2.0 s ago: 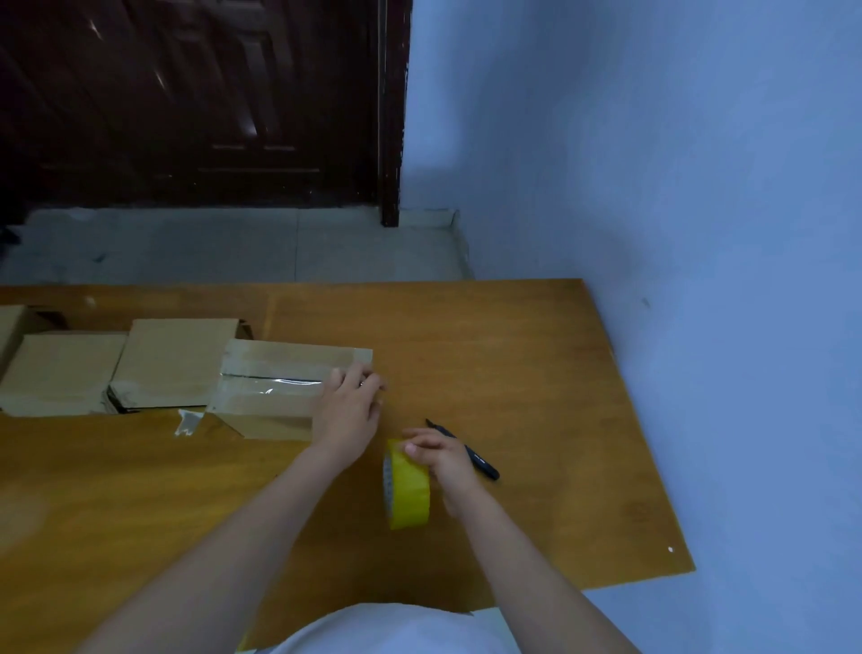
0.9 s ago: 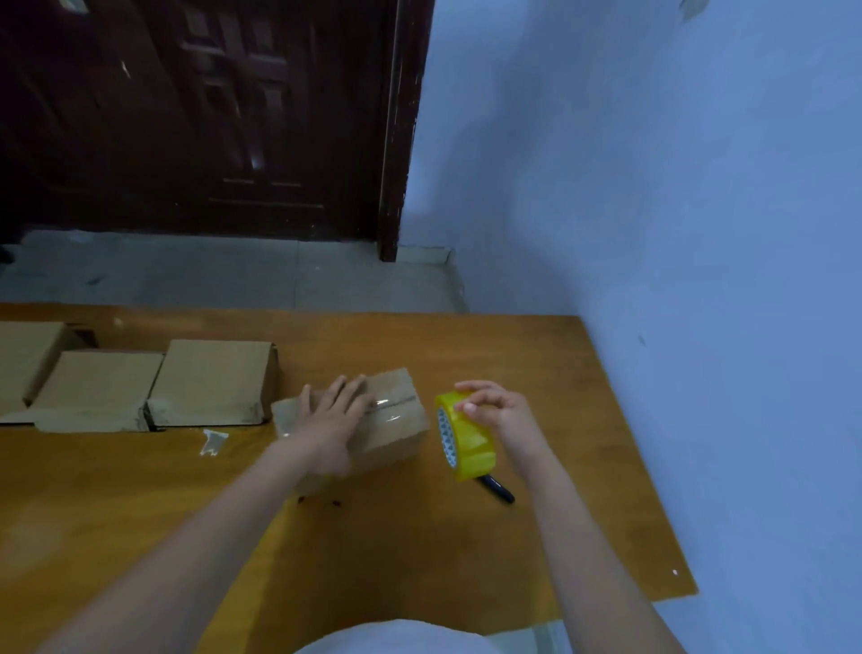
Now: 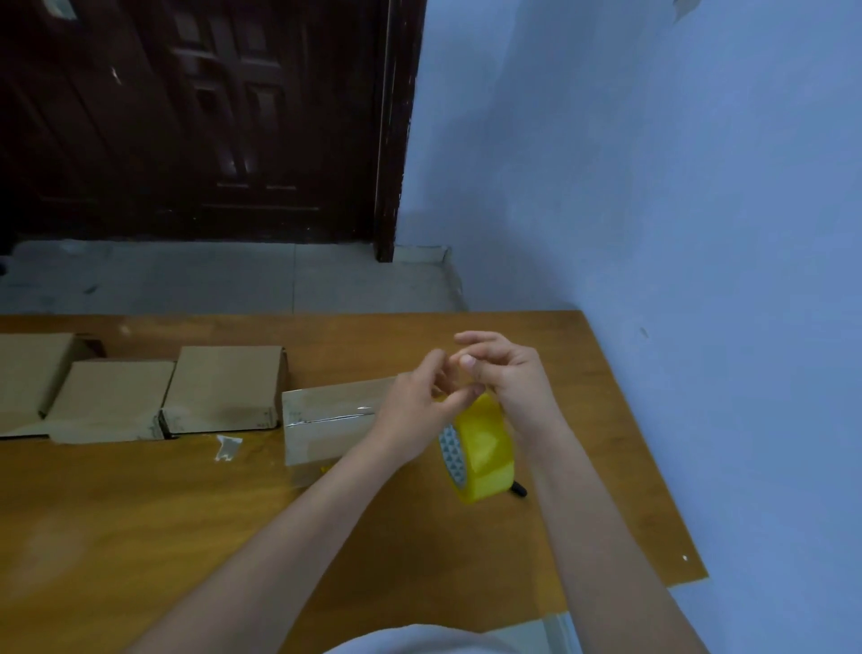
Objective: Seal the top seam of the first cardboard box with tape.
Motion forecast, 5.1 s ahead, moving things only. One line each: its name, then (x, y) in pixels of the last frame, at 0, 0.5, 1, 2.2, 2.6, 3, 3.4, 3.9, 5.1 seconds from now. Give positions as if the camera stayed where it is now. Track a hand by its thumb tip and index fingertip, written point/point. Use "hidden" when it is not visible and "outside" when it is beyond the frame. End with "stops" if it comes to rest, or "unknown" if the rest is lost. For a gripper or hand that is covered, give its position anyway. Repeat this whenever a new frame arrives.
rectangular cardboard box with taped seams: (353, 429) (353, 429) (353, 429) (353, 429) (353, 429) (353, 429) (353, 429) (353, 421) (353, 408)
yellow roll of packing tape: (477, 448) (466, 448) (476, 381) (477, 486) (460, 500) (449, 499) (446, 500) (435, 484) (437, 484)
left hand: (481, 384)/(455, 385) (454, 367)/(449, 388) (443, 328)/(449, 326) (414, 331)/(414, 331) (419, 349)/(416, 351) (412, 346)/(410, 348) (411, 347)/(408, 349) (408, 365)/(396, 371) (427, 443)/(413, 433)
right hand: (457, 363)/(452, 359) (470, 335)/(486, 312) (478, 379)/(463, 369) (466, 436)/(485, 469) (456, 470)/(453, 484) (446, 467)/(443, 484) (441, 470)/(440, 482) (435, 456)/(441, 455) (427, 466)/(425, 483)

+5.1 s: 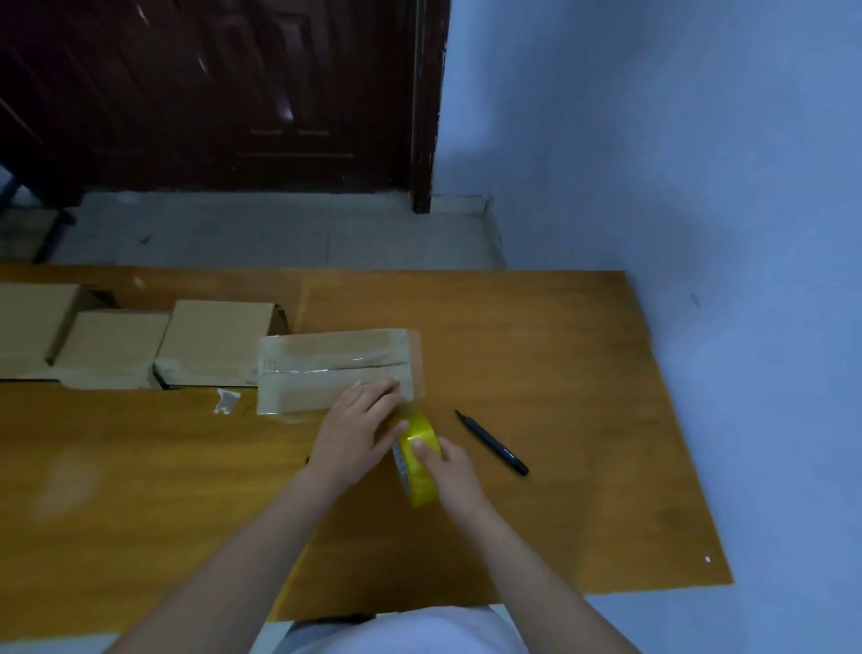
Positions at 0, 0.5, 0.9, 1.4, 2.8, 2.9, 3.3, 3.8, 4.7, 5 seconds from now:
rectangular cardboard box with taped seams: (335, 372) (337, 367) (337, 364) (336, 363) (336, 362) (336, 363) (337, 362) (340, 357) (334, 353) (335, 352)
yellow roll of packing tape: (418, 458) (411, 460) (411, 455) (412, 454) (414, 447) (414, 448) (416, 452) (416, 465) (445, 487) (443, 452)
black pen-shaped cutter: (493, 442) (493, 442) (488, 437) (457, 434) (502, 442) stops
left hand: (406, 416)/(399, 403) (415, 424)/(396, 388) (415, 428)/(398, 377) (413, 435)/(402, 370) (414, 431)/(401, 368) (413, 432)/(401, 367) (405, 393)/(403, 369) (402, 376)/(404, 364) (402, 394)/(398, 351) (404, 392)/(400, 348)
right hand: (406, 440)/(407, 455) (403, 431)/(392, 444) (475, 436)/(492, 424) (458, 444)/(454, 424) (419, 410)/(419, 397) (405, 417)/(403, 406) (405, 421)/(399, 419) (401, 444)/(396, 437) (424, 443)/(432, 445) (443, 389)/(444, 390)

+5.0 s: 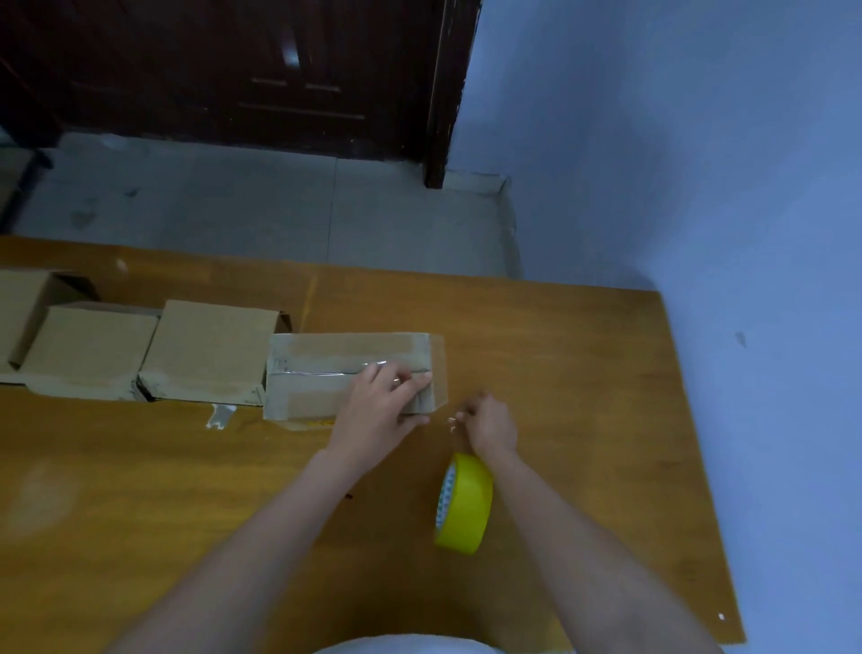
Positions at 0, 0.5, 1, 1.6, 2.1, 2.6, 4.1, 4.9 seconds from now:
left hand: (423, 428)/(422, 379) (424, 424)/(423, 379) (423, 429)/(423, 382) (422, 432)/(425, 379) (434, 418)/(425, 378) (423, 413)/(419, 391) (384, 383)/(386, 351) (384, 383)/(386, 352)
right hand: (461, 416)/(461, 416) (452, 407)/(456, 406) (462, 390)/(478, 387) (426, 322)/(416, 337) (413, 326)/(422, 335) (407, 347)/(417, 333) (427, 361)/(412, 367) (438, 336)/(437, 338)

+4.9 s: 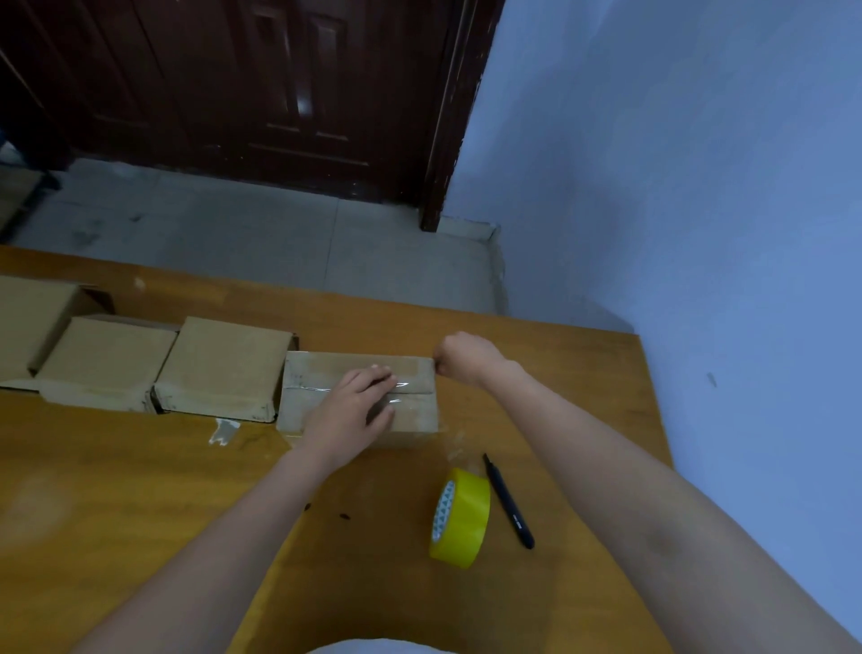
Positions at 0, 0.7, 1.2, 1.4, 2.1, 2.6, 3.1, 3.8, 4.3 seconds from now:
rectangular cardboard box with taped seams: (358, 398) (357, 401) (357, 403) (357, 403) (358, 400) (358, 402) (357, 409) (395, 372) (375, 393)
left hand: (390, 403)/(393, 374) (391, 402)/(393, 374) (391, 402)/(394, 374) (393, 401)/(395, 371) (395, 405)/(395, 374) (393, 404)/(394, 373) (338, 376)/(344, 355) (306, 350)/(320, 361) (304, 440)/(300, 422)
right hand: (441, 362)/(439, 364) (461, 438)/(449, 400) (446, 451)/(451, 448) (460, 459)/(454, 448) (435, 436)/(435, 431) (437, 438)/(434, 437) (463, 410)/(458, 412) (499, 353)/(463, 370) (463, 438)/(446, 406)

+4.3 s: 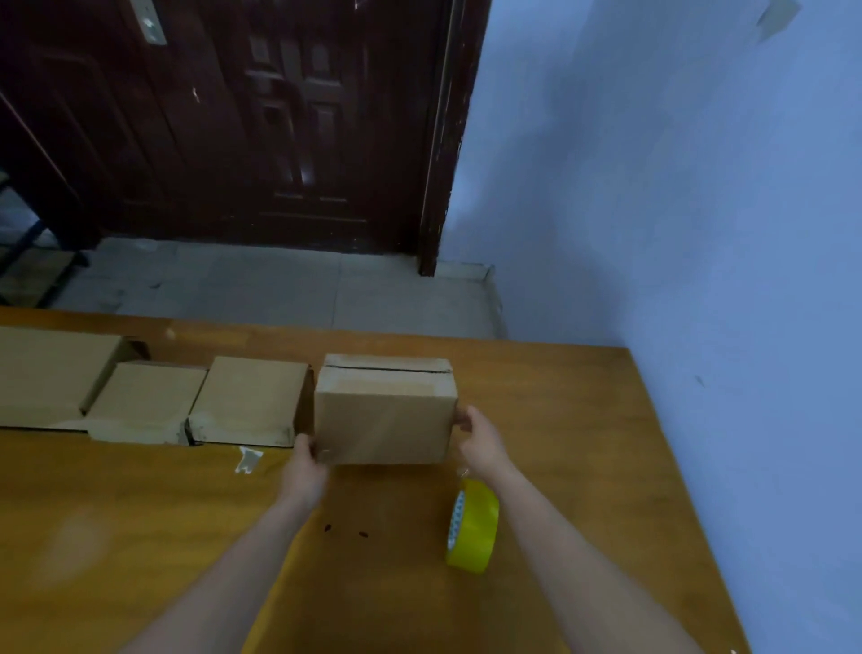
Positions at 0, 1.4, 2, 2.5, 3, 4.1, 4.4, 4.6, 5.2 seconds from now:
yellow roll of packing tape: (473, 526) (485, 538) (523, 535) (475, 526) (496, 477) (468, 318) (473, 329) (469, 362) (502, 370)
left hand: (323, 459)/(319, 443) (469, 502)/(453, 536) (473, 444)/(476, 438) (479, 448)/(495, 450) (500, 414)/(518, 420) (362, 341)/(355, 341) (340, 338)/(336, 339) (336, 362)/(331, 363) (323, 395)/(318, 391)
right hand: (469, 447)/(451, 420) (482, 486)/(487, 489) (502, 482)/(508, 487) (476, 481)/(476, 488) (454, 527)/(493, 470) (485, 294)/(481, 284) (485, 338)/(482, 313) (473, 365)/(469, 342) (486, 382)/(472, 339)

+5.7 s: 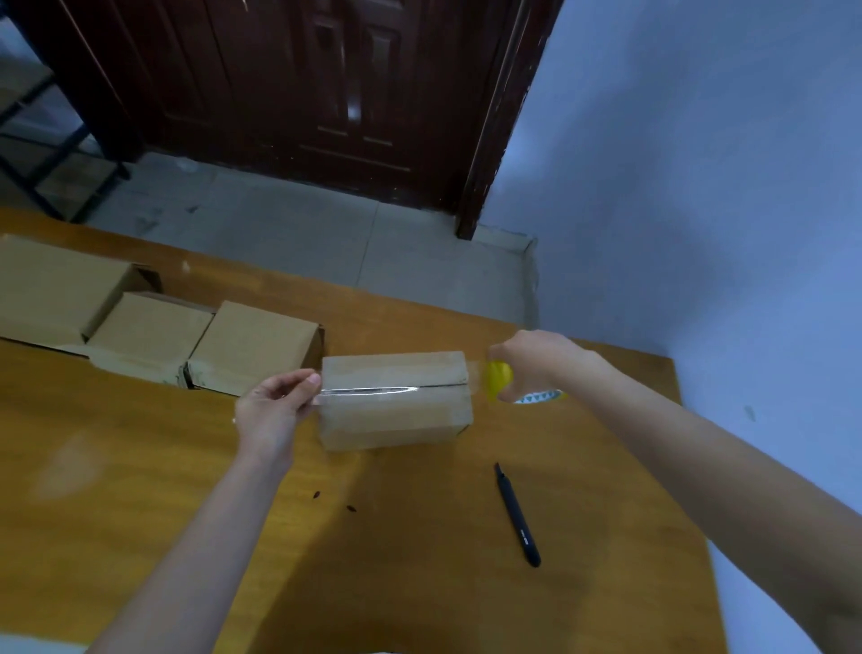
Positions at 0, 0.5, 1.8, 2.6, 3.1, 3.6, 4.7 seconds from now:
rectangular cardboard box with taped seams: (396, 401) (396, 401) (395, 440) (356, 450) stops
yellow roll of packing tape: (521, 380) (502, 383) (511, 471) (476, 488) (481, 510) (491, 519) (488, 521)
black pen-shaped cutter: (517, 514) (517, 514) (517, 514) (517, 514) (516, 514) (515, 513) (513, 435)
left hand: (317, 379)/(313, 373) (304, 383)/(298, 378) (326, 405)/(334, 406) (434, 454)/(424, 423) (427, 453)/(418, 429) (486, 490)/(420, 419) (485, 493)/(421, 419)
right hand: (494, 390)/(484, 345) (479, 393)/(461, 358) (477, 475)/(470, 435) (471, 511)/(473, 448) (468, 514)/(482, 481) (511, 504)/(523, 498) (512, 438)/(512, 437)

